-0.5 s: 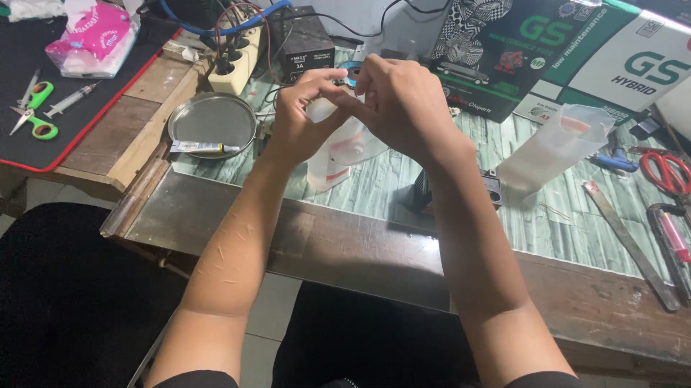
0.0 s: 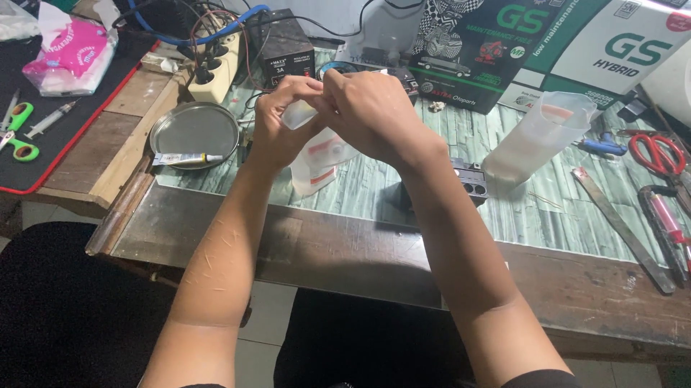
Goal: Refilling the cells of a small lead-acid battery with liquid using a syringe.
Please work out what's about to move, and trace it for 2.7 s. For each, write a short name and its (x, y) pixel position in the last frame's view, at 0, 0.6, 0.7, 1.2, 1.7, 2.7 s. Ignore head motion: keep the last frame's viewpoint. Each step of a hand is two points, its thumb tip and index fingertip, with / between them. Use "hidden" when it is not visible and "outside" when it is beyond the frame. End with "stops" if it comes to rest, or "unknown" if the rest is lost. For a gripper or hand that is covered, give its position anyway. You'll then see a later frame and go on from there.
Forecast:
left hand: (334, 115)/(328, 102) (333, 117)/(322, 111) (331, 119)/(319, 113) (317, 116)/(309, 116) (309, 112)/(317, 115) (308, 102)/(313, 124)
right hand: (312, 96)/(346, 104) (320, 97)/(342, 106) (317, 100)/(341, 107) (306, 91)/(334, 106) (305, 88)/(330, 100) (307, 78)/(333, 89)

